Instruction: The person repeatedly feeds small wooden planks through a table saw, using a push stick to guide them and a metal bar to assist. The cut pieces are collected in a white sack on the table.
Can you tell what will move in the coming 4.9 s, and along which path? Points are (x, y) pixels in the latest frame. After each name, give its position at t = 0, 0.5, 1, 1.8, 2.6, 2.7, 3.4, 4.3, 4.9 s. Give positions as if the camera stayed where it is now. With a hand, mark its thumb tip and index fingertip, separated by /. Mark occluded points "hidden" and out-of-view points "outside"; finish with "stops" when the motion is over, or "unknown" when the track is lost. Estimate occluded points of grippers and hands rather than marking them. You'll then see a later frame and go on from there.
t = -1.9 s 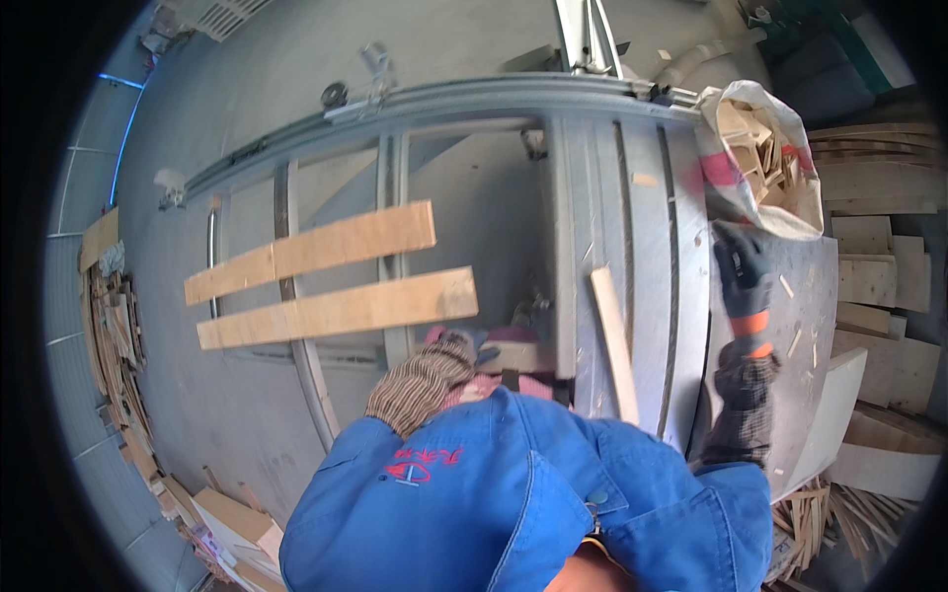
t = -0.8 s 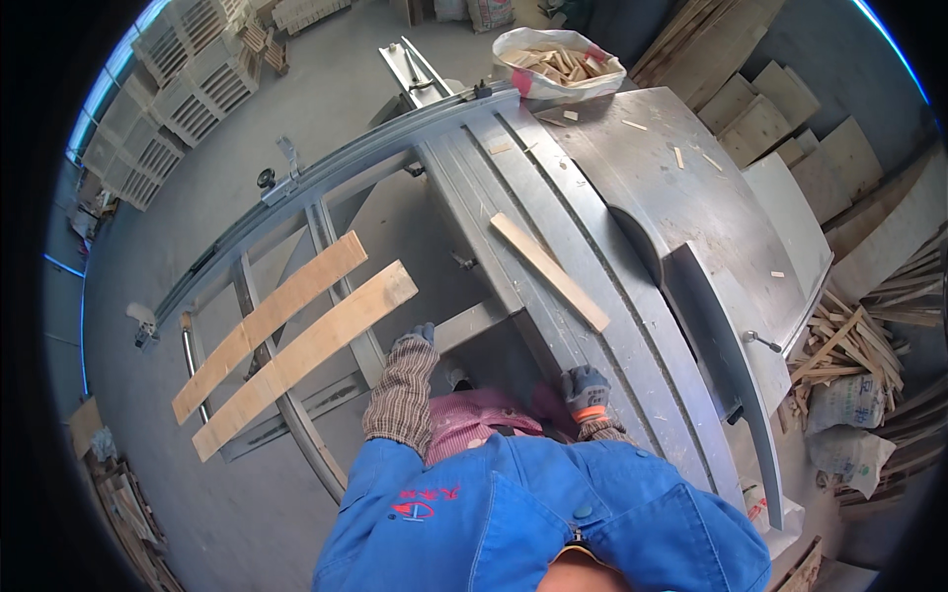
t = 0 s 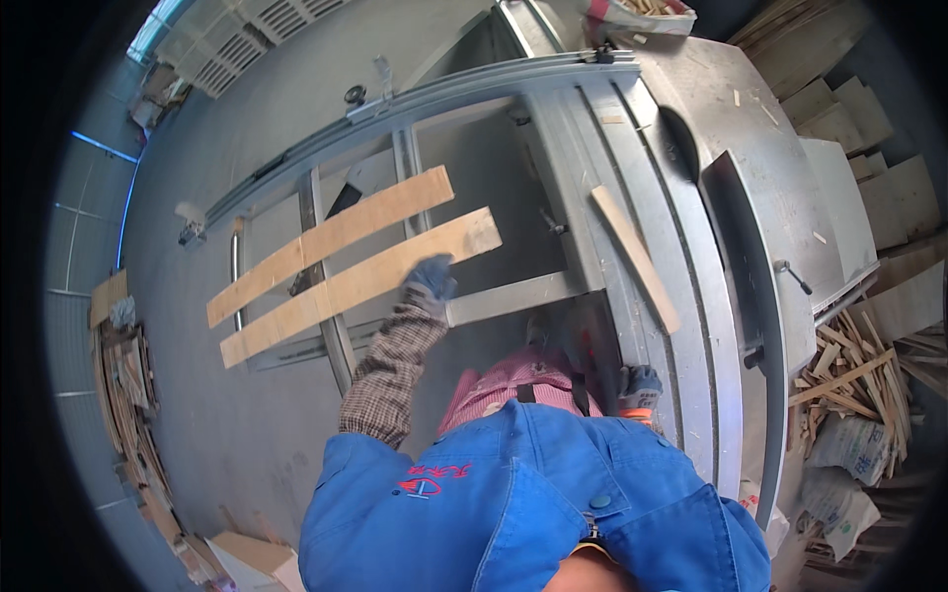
long wooden plank: (358, 283) (362, 297) (361, 312) (444, 268) (504, 172) (520, 166) (598, 129) (535, 125) (548, 119)
wooden push stick: (637, 258) (637, 258) (637, 258) (647, 273) (714, 270) (727, 288) (729, 343) (719, 208) (724, 203)
metal sliding saw table with crosscut fence: (560, 200) (576, 228) (572, 235) (588, 232) (588, 232) (588, 232) (588, 232) (577, 224) (588, 221)
left hand: (451, 283)/(448, 260) (365, 322)/(354, 278) (360, 342)/(344, 290) (439, 328)/(435, 255) (516, 211)/(504, 141) (520, 209)/(505, 138) (602, 154)/(599, 101) (609, 140)/(608, 112) (624, 140)/(618, 111)
right hand: (625, 370)/(630, 371) (630, 404)/(636, 403) (625, 416)/(631, 413) (672, 349)/(689, 327) (720, 304)/(729, 300) (725, 324)/(734, 319) (747, 364)/(733, 356) (750, 234)/(747, 223) (753, 220)/(749, 208)

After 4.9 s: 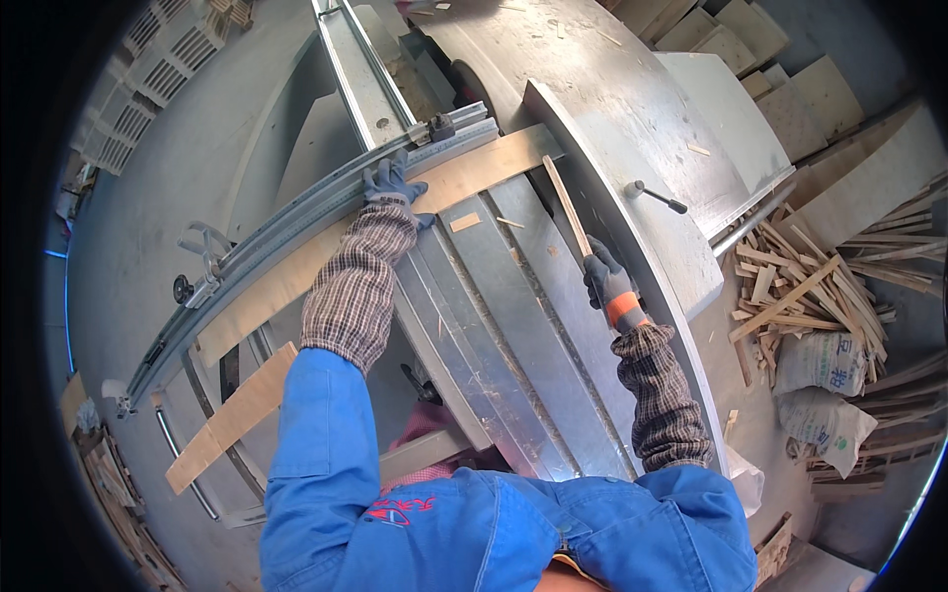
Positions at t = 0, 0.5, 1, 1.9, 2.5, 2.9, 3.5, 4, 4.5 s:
long wooden plank: (355, 229) (348, 233) (336, 240) (349, 242) (382, 222) (386, 221) (369, 221) (358, 235) (373, 246)
wooden push stick: (570, 216) (568, 206) (574, 264) (586, 292) (573, 220) (571, 214) (559, 202) (577, 258) (577, 282)
left hand: (430, 223)/(421, 186) (431, 212)/(421, 177) (430, 211)/(420, 178) (308, 277)/(323, 283) (345, 255)/(358, 260) (346, 252)/(363, 259) (343, 248)/(359, 251) (336, 258)/(347, 270) (315, 286)/(331, 289)
right hand: (586, 260)/(584, 239) (580, 247)/(583, 225) (586, 318)/(588, 295) (598, 349)/(597, 330) (590, 263)/(584, 248) (587, 257)/(585, 241) (576, 241)/(575, 226) (587, 312)/(588, 293) (590, 335)/(590, 317)

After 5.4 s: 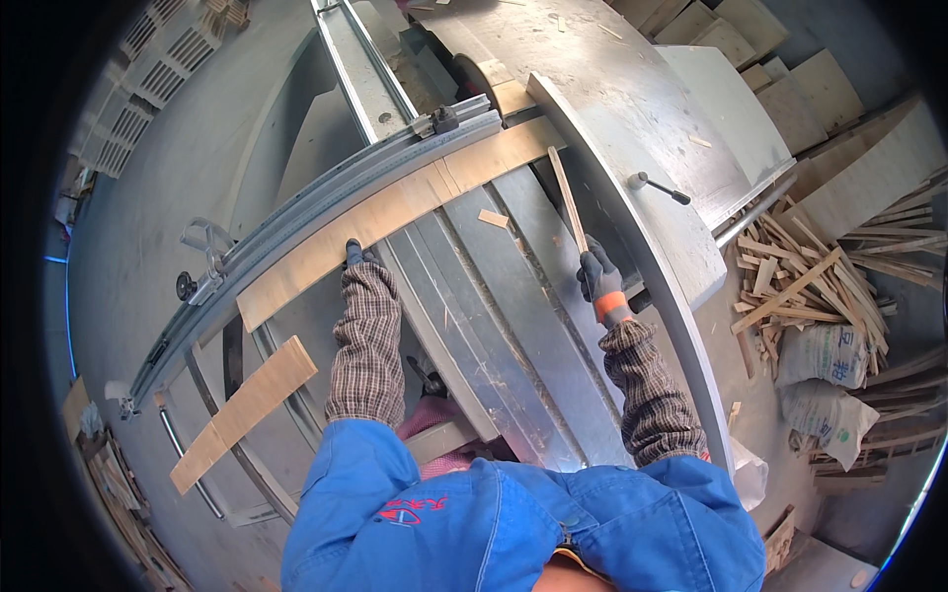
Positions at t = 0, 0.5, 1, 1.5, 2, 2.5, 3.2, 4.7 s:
long wooden plank: (396, 206) (386, 203) (367, 213) (362, 258) (377, 256) (341, 217) (350, 206) (348, 237)
wooden push stick: (570, 207) (561, 198) (558, 197) (577, 281) (602, 290) (570, 283) (595, 291) (573, 362)
left hand: (350, 245)/(370, 247) (346, 237)/(366, 243) (339, 232)/(356, 244) (323, 272)/(343, 281) (329, 282)/(349, 286) (286, 284)/(302, 287) (282, 281)/(296, 286) (303, 272)/(313, 280)
right hand: (585, 251)/(582, 235) (576, 240)/(575, 224) (571, 239)/(570, 225) (591, 339)/(590, 323) (600, 356)/(610, 334) (578, 365)/(595, 337) (587, 376)/(609, 350) (642, 371)/(642, 376)

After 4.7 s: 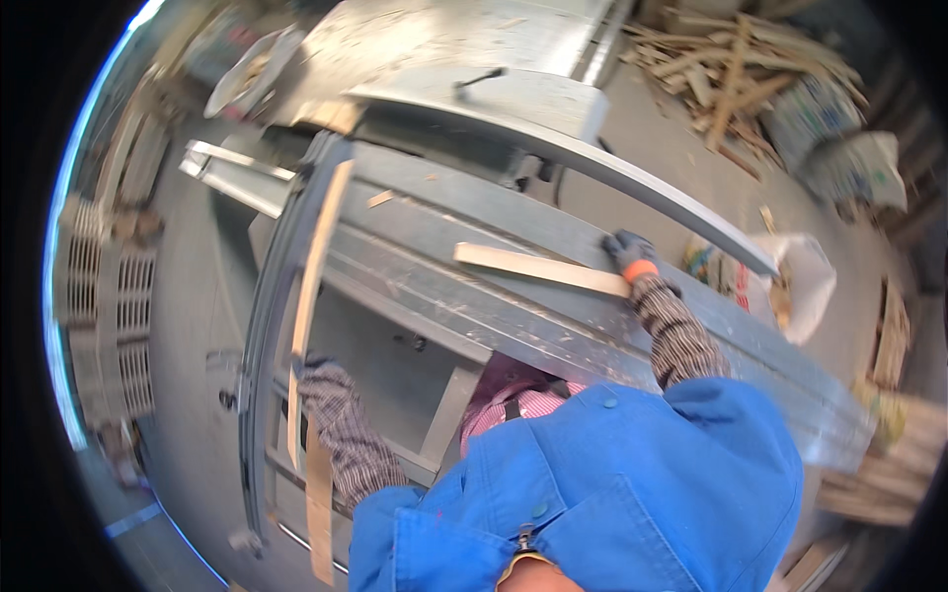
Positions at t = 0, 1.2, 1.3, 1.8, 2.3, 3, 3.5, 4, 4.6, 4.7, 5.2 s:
long wooden plank: (308, 296) (174, 247) (172, 252) (323, 264) (336, 233) (332, 221) (329, 228) (323, 223) (310, 246) stops
wooden push stick: (542, 268) (534, 258) (535, 255) (553, 232) (513, 209) (468, 176) (435, 152) (427, 148) (457, 163) (472, 173) (492, 197)
left hand: (295, 343)/(305, 344) (136, 258)/(141, 257) (131, 251)/(136, 248) (302, 249)/(307, 253) (346, 235)/(320, 224) (347, 227)/(324, 207) (345, 227)/(309, 207) (341, 224)/(305, 205) (339, 220)/(304, 205) (339, 220)/(304, 204) (327, 247)/(296, 259)
right hand: (606, 238)/(613, 242) (567, 284)/(569, 254) (567, 279)/(569, 254) (576, 257)/(571, 250) (520, 228)/(517, 219) (467, 181)/(465, 176) (450, 166)/(448, 157) (443, 163)/(441, 154) (460, 173)/(461, 175) (475, 185)/(480, 191) (504, 210)/(508, 215)

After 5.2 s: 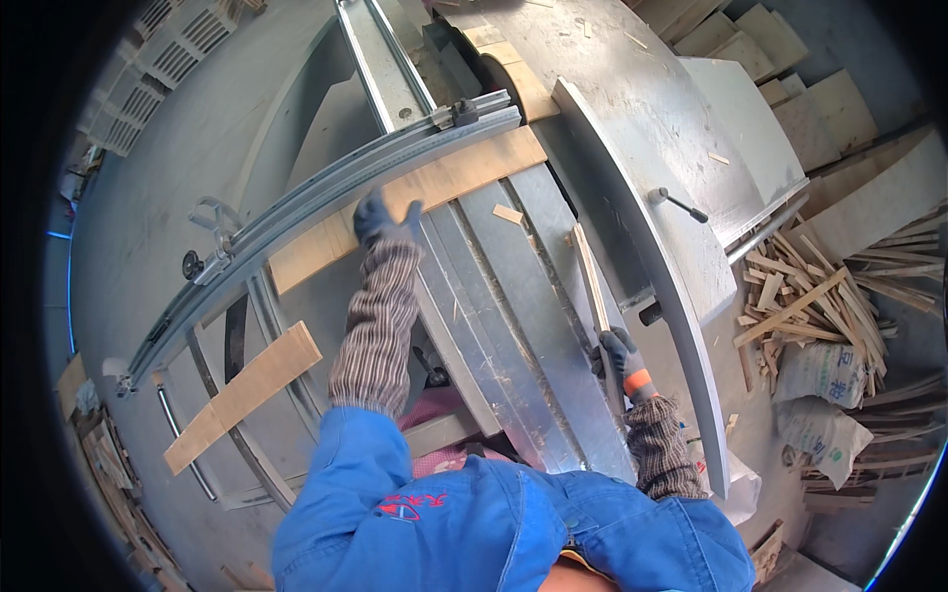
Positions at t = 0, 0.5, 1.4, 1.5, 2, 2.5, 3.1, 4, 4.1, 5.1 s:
long wooden plank: (403, 198) (413, 195) (434, 183) (435, 182) (416, 185) (408, 226) (437, 210) (451, 173) (451, 174) (432, 176)
wooden push stick: (597, 303) (597, 281) (583, 200) (582, 199) (574, 182) (587, 246) (588, 269) (579, 203) (579, 203) (572, 185)
left hand: (416, 205)/(376, 187) (326, 253)/(339, 258) (356, 232)/(370, 242) (356, 230)/(369, 241) (354, 231)/(367, 237) (348, 278)/(355, 288) (329, 290)/(333, 274) (357, 241)/(340, 243) (358, 240)/(341, 243) (357, 231)/(345, 231)
right hand: (604, 333)/(598, 333) (606, 319)/(601, 312) (592, 240)/(590, 226) (592, 238)/(590, 224) (583, 221)/(584, 208) (596, 289)/(597, 273) (596, 310)/(597, 290) (585, 245)/(586, 228) (585, 245)/(586, 228) (578, 226)/(578, 211)

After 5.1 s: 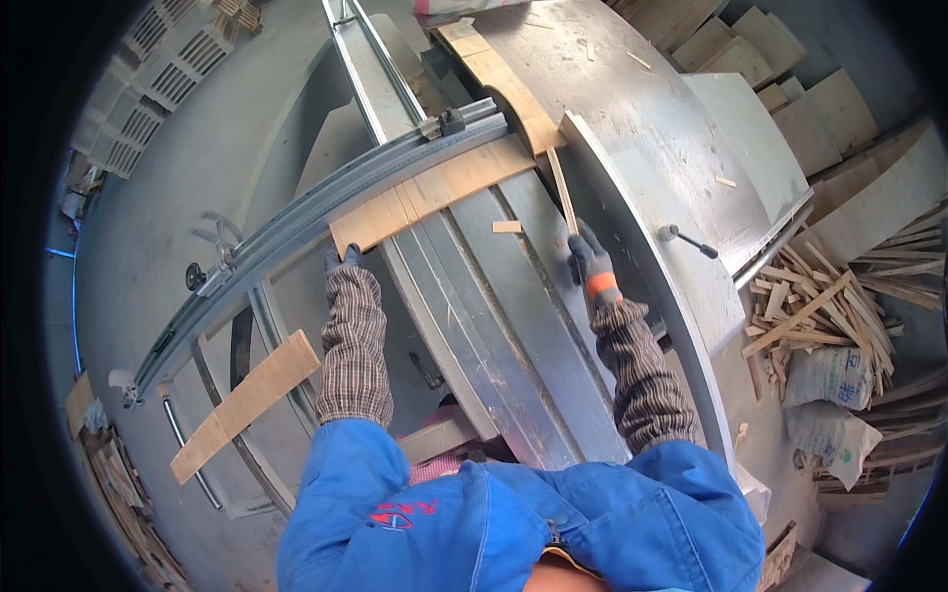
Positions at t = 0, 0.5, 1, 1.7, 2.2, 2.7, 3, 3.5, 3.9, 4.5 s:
long wooden plank: (428, 192) (426, 220) (477, 197) (467, 180) (456, 178) (446, 180) (443, 187) (287, 343) (284, 371) (284, 371)
wooden push stick: (564, 198) (576, 277) (579, 241) (567, 214) (563, 208) (572, 213) (585, 292) (606, 374) (614, 393) (614, 393)
left hand: (354, 249)/(343, 249) (352, 279)/(346, 278) (402, 259)/(374, 239) (400, 237)/(372, 225) (399, 232)/(370, 220) (396, 220)/(362, 217) (384, 211)/(356, 213) (221, 376)/(210, 388) (314, 420)/(284, 430) (344, 412)/(312, 423)
right hand: (572, 239)/(573, 224) (588, 328)/(592, 309) (581, 286)/(585, 269) (576, 256)/(577, 240) (567, 248)/(571, 233) (578, 254)/(578, 241) (591, 344)/(597, 322) (618, 412)/(637, 386) (551, 412)/(557, 387) (527, 403)/(518, 389)

